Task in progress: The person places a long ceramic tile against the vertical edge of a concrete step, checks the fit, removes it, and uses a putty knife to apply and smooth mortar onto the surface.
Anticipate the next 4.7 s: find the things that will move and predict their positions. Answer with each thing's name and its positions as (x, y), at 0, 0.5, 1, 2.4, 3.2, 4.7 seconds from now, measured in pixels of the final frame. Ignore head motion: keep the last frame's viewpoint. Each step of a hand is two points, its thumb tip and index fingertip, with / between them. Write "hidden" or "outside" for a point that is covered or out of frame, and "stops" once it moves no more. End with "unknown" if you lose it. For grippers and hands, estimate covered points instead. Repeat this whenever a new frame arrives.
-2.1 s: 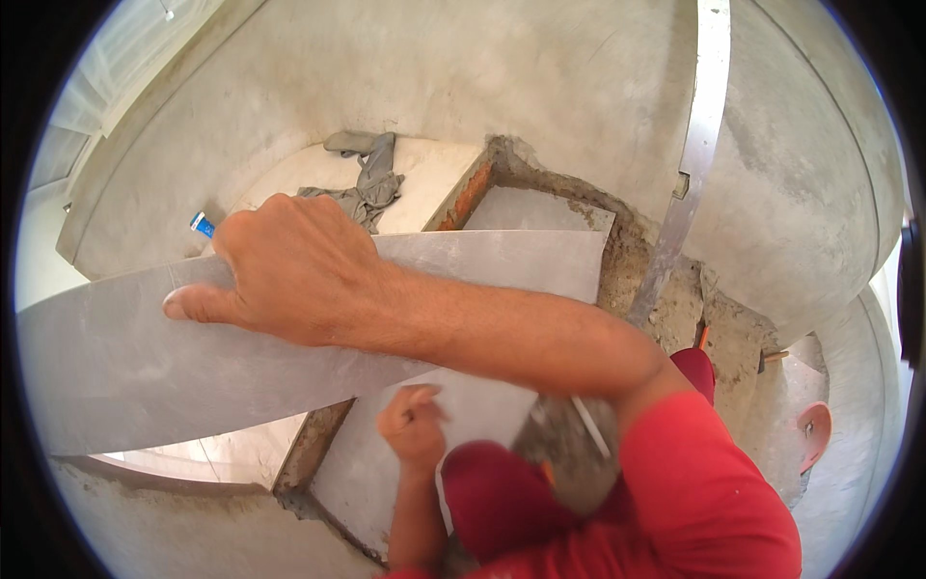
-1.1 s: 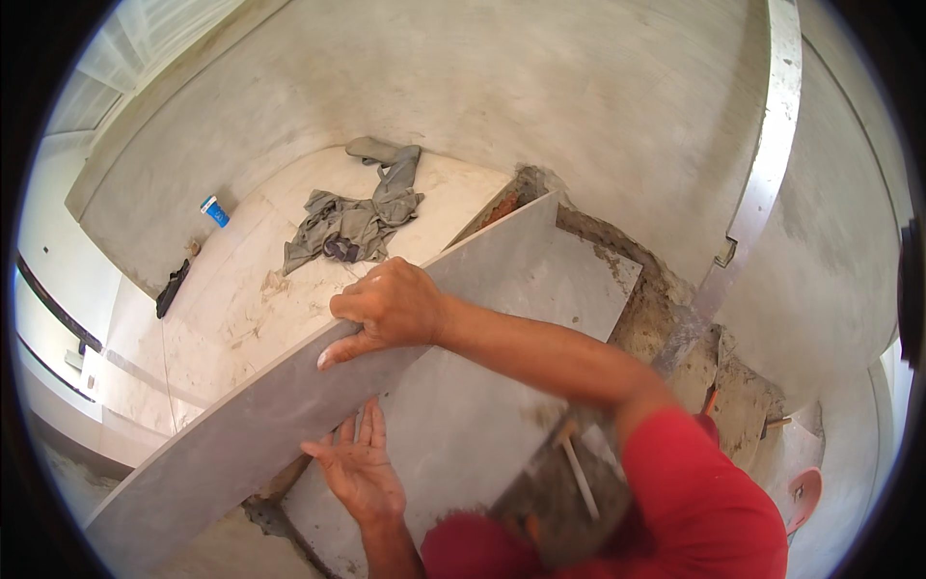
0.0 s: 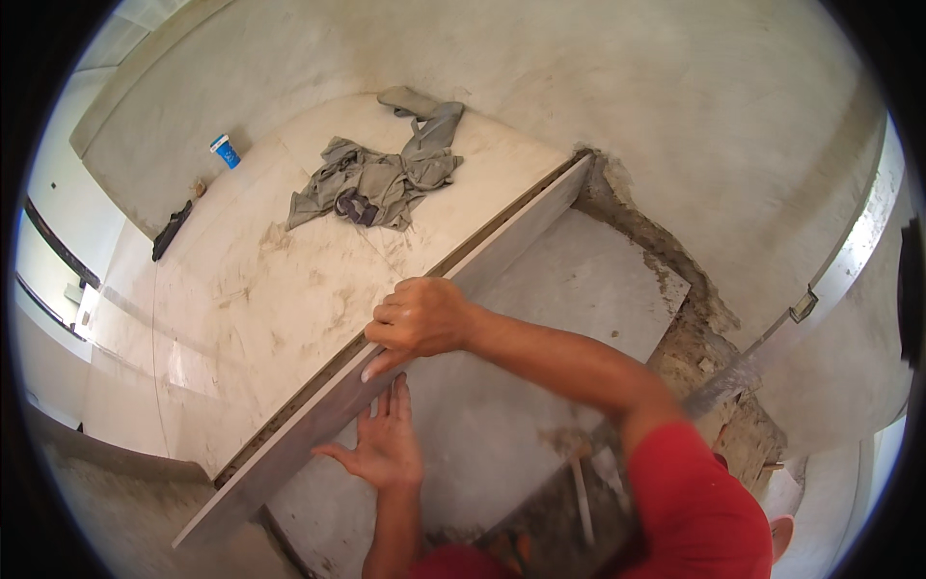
long gray ceramic tile: (379, 372) (359, 376) (357, 377) (397, 325) (380, 338) (407, 309)
left hand: (306, 448)/(361, 378) (322, 412)/(386, 369) (328, 405)/(391, 369) (312, 387)/(368, 367) (342, 366)/(301, 339) (343, 366)/(303, 336)
right hand: (373, 374)/(397, 333) (373, 357)/(394, 325) (380, 357)/(399, 329) (428, 302)/(486, 263) (419, 302)/(479, 264) (424, 294)/(483, 257)

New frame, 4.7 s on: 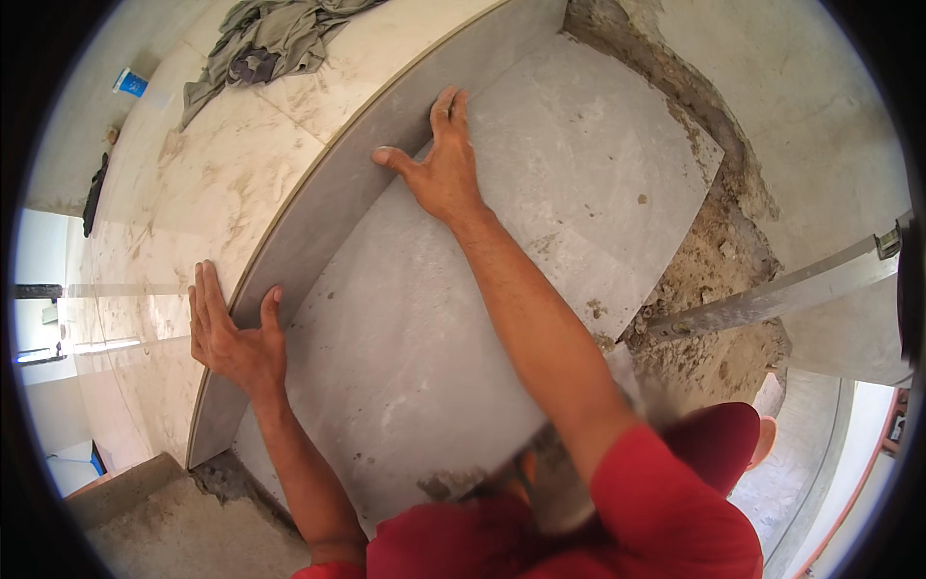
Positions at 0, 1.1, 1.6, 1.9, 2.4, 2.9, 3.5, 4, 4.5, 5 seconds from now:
long gray ceramic tile: (344, 181) (362, 180) (365, 198) (366, 207) (383, 176) (403, 175) (384, 140) (369, 168) (367, 187) (358, 180)
left hand: (272, 283)/(209, 262) (288, 300)/(211, 271) (297, 327)/(212, 271) (309, 331)/(214, 271) (226, 167)/(213, 162) (269, 167)/(232, 155) (261, 163)/(228, 151) (267, 150)/(229, 141) stops
right hand: (367, 154)/(450, 95) (408, 114)/(478, 80) (434, 126)/(482, 78) (449, 132)/(486, 84) (416, 125)/(474, 90) (418, 139)/(466, 114) (389, 111)/(467, 103) (398, 128)/(453, 92) (403, 138)/(465, 106) (398, 137)/(459, 98)

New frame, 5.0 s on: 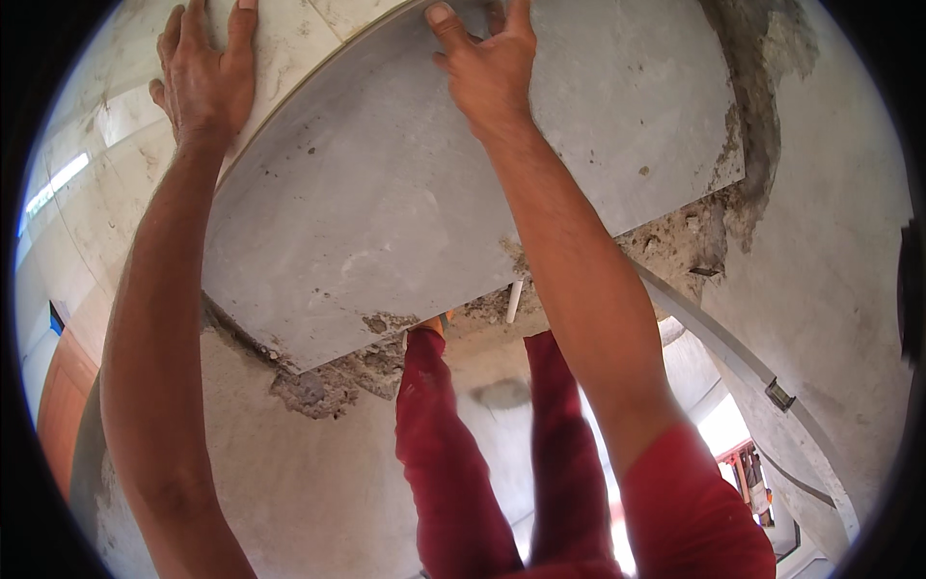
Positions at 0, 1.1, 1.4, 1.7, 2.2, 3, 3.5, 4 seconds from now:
long gray ceramic tile: (369, 41) (391, 57) (383, 65) (398, 62) (408, 50) (429, 58) (408, 51) (413, 47)
right hand: (435, 11)/outside outside (481, 6)/outside (483, 5)/outside (483, 10)/outside (500, 13)/outside (485, 8)/outside outside

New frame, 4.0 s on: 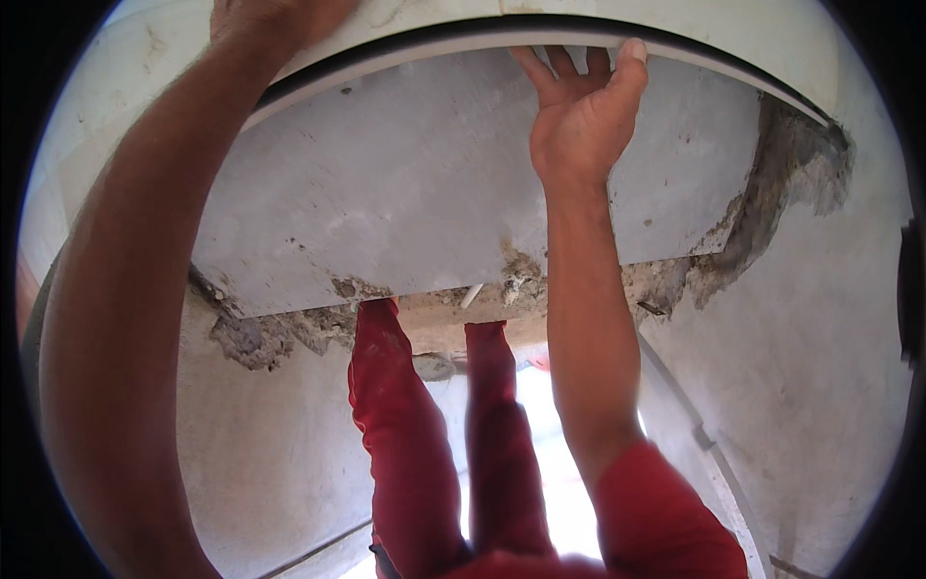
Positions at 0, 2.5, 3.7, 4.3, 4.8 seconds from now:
long gray ceramic tile: (521, 35) (520, 32) (502, 58) (505, 45) (519, 39)
right hand: (637, 47)/(616, 15) (629, 48)/(619, 15) (592, 44)/(562, 24) (620, 29)/outside (662, 45)/outside

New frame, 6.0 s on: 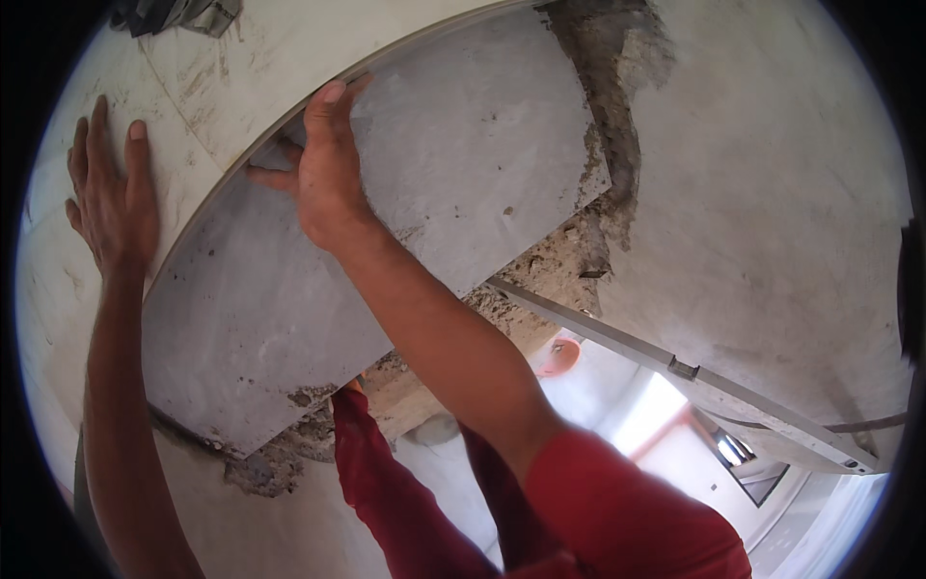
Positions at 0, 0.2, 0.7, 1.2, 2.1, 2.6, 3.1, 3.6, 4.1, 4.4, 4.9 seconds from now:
long gray ceramic tile: (275, 138) (272, 133) (266, 136) (264, 137) (263, 143) (288, 153) (269, 170) (270, 192) (268, 189) (270, 189) (259, 183)
right hand: (348, 78)/(346, 77) (348, 78)/(344, 78) (312, 97)/(358, 82) (301, 104)/(348, 87) (321, 96)/(338, 98) (368, 103)/(321, 101) (364, 110)/(304, 107) (318, 147)/(313, 158) (311, 153)/(311, 173) (313, 147)/(311, 166) (306, 138)/(302, 151)

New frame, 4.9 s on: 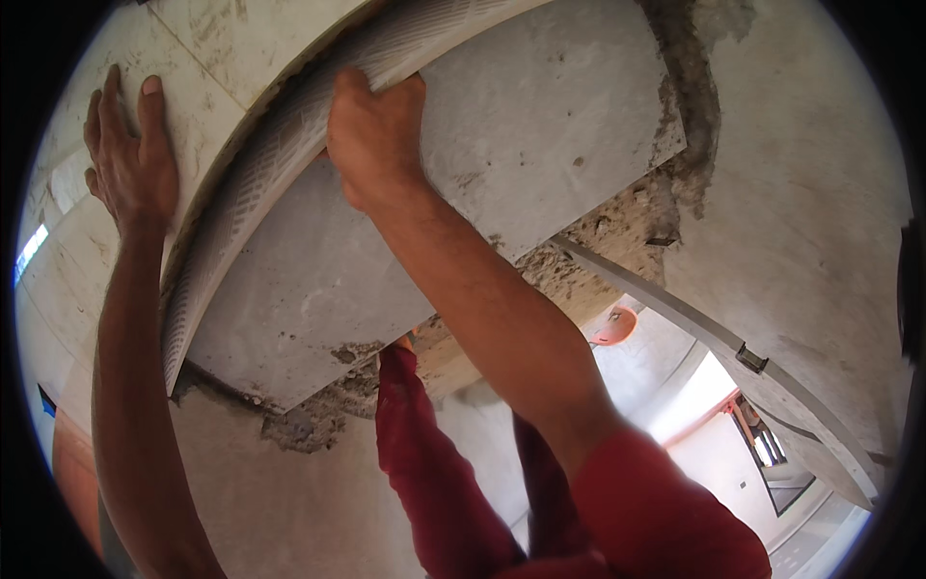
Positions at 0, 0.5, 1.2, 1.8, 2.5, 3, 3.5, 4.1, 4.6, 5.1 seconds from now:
long gray ceramic tile: (294, 127) (307, 142) (325, 146) (329, 163) (371, 215) (380, 234) (386, 260) (400, 224) (404, 228) (182, 166)
left hand: (156, 82)/(111, 68) (157, 82)/(116, 70) (159, 87)/(116, 73) (171, 87)/(123, 73) (175, 91)/(126, 73) (177, 91)/(128, 73) (174, 73)/(128, 63) (289, 285)/(314, 297) (318, 321)/(362, 334) (235, 332)/(283, 366)
right hand: (346, 78)/(341, 92) (352, 98)/(352, 105) (354, 106)/(353, 117) (372, 122)/(389, 114) (402, 186)/(418, 162) (414, 218)/(427, 187) (417, 243)/(426, 203) (405, 273)/(413, 206) (408, 244)/(415, 149) (140, 82)/(163, 65)

